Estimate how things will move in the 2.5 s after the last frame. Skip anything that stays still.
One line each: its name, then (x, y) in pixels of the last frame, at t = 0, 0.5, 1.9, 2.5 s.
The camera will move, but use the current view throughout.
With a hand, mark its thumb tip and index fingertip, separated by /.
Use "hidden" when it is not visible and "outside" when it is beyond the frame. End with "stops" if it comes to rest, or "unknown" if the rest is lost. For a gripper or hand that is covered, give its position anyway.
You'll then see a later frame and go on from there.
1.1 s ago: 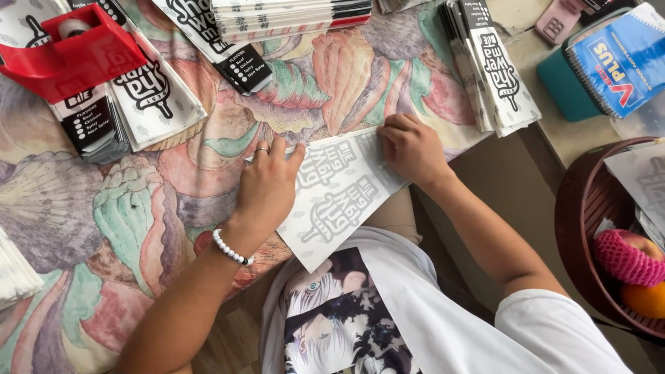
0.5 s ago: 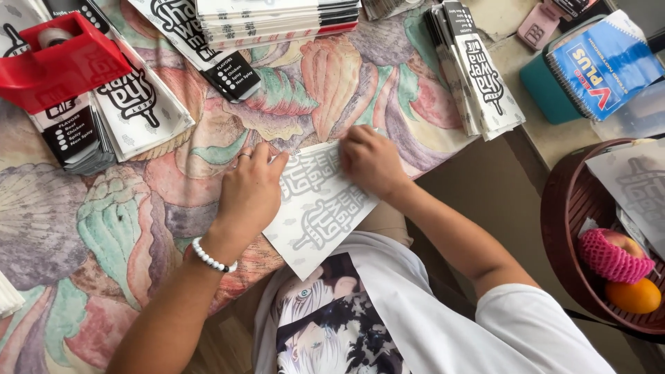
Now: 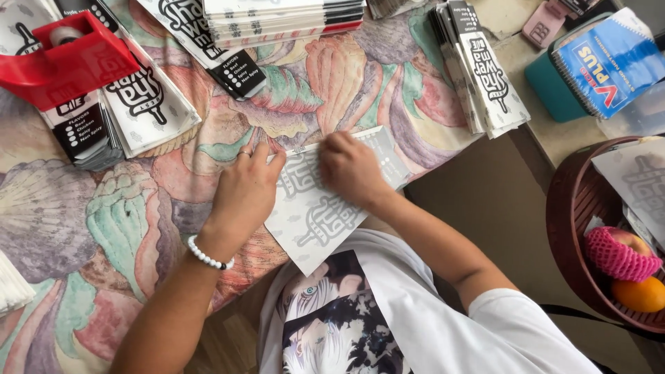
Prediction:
right hand: (324, 158)/(325, 157) (348, 153)/(346, 152) (295, 175)/(291, 172) (361, 147)/(356, 136)

